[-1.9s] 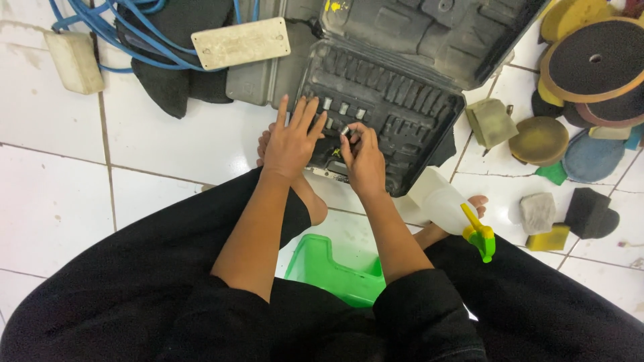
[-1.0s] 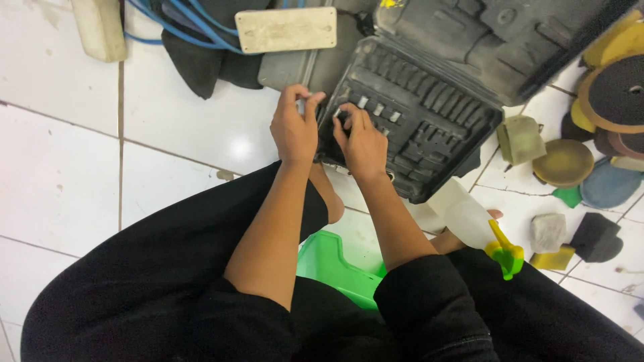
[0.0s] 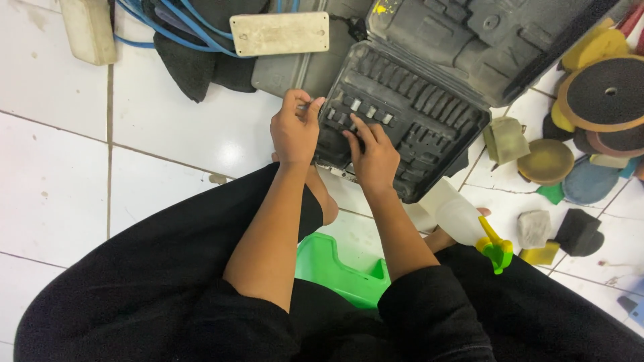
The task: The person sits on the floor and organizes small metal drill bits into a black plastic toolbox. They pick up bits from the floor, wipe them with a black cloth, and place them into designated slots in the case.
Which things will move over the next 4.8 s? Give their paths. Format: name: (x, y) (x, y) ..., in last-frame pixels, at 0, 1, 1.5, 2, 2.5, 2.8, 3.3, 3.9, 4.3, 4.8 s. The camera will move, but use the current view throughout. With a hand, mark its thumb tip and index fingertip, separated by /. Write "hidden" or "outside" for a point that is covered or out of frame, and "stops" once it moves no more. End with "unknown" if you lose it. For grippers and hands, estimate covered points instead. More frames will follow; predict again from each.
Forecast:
left hand: (323, 99)/(307, 106) (350, 118)/(345, 112) (339, 108)/(332, 105) (344, 124)/(344, 115) (338, 125)/(337, 115) (339, 124)/(335, 124) (330, 111)/(323, 107) (335, 122)/(331, 115) (339, 135)/(342, 131) (331, 105)/(335, 94)
right hand: (347, 132)/(353, 116) (362, 130)/(366, 131) (362, 131)/(365, 133) (360, 129)/(361, 130) (355, 122)/(358, 123) (353, 117)/(356, 118) (347, 120)/(351, 118) (352, 121)/(356, 116) (345, 137)/(345, 125) (352, 127)/(352, 115)

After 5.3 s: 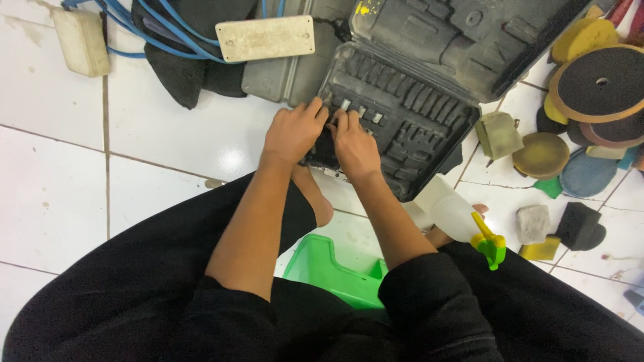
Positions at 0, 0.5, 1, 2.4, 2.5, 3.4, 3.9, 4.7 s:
left hand: (316, 115)/(318, 115) (320, 115)/(319, 123) (290, 109)/(279, 101) (328, 127)/(326, 128) (326, 128)/(332, 121) (322, 113)/(321, 112) (337, 131)/(335, 110) (341, 126)/(333, 116)
right hand: (330, 127)/(340, 118) (336, 128)/(345, 115) (320, 123)/(328, 115) (344, 140)/(348, 127) (330, 145)/(337, 134) (344, 125)/(345, 122) (345, 121)/(353, 120) (354, 128)/(352, 120)

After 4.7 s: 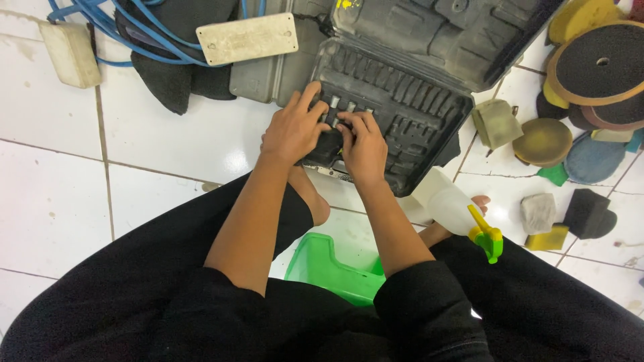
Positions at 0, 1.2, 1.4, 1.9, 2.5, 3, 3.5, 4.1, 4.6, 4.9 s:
olive-green sponge block: (494, 123) (494, 123) (508, 133) (496, 166) (499, 173) (502, 170) stops
dirty yellow round foam pad: (541, 141) (541, 141) (547, 138) (584, 157) (540, 173) (511, 184) stops
black polishing disc with orange rim: (602, 62) (602, 62) (602, 62) (602, 62) (602, 62) outside outside (636, 60) stops
left hand: (329, 124)/(320, 115) (481, 152)/(497, 143) (478, 135)/(532, 122) (476, 171)/(506, 149) (488, 170)/(491, 167) (525, 124)/(531, 121) (595, 69)/(582, 61) (477, 154)/(484, 148) (462, 162)/(462, 156) (480, 146)/(483, 138)
right hand: (342, 125)/(340, 117) (525, 182)/(523, 147) (516, 171)/(529, 134) (628, 160)/(641, 151) (526, 135)/(548, 111) outside outside (540, 127)/(575, 109) (503, 137)/(517, 118) (504, 142)/(527, 128)

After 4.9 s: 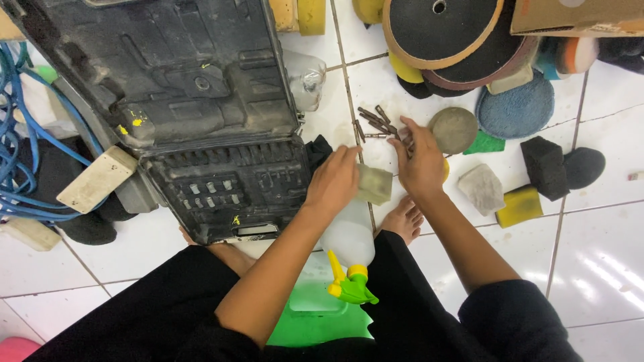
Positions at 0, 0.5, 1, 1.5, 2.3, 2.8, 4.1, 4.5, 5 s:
slim metal drill bit: (359, 131) (359, 131) (359, 131) (361, 125) (324, 180) (256, 213) (240, 159) (239, 162) (246, 159)
left hand: (353, 164)/(359, 151) (368, 137)/(367, 138) (362, 163)/(366, 157) (362, 142)/(352, 141) (337, 184)/(330, 180) (277, 207)/(274, 201) (261, 168)/(260, 166) (256, 174)/(255, 169) (145, 182)/(139, 183)
right hand: (391, 141)/(403, 119) (397, 140)/(402, 124) (400, 143)/(403, 126) (394, 135)/(404, 110) (360, 169)/(354, 153) (327, 229)/(327, 206) (260, 159)/(265, 158) (254, 161)/(264, 157) (256, 161)/(270, 159)

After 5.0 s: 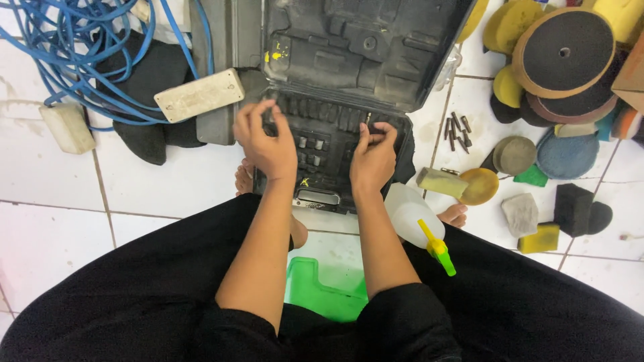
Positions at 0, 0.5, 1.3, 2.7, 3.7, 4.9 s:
left hand: (273, 109)/(273, 107) (279, 124)/(258, 110) (279, 123)/(257, 111) (311, 115)/(295, 92) (293, 114)/(266, 99) (332, 125)/(332, 110)
right hand: (364, 127)/(375, 129) (370, 125)/(377, 130) (356, 119)/(362, 123) (468, 153)/(466, 143) (426, 131)/(417, 125) (389, 150)/(391, 149)

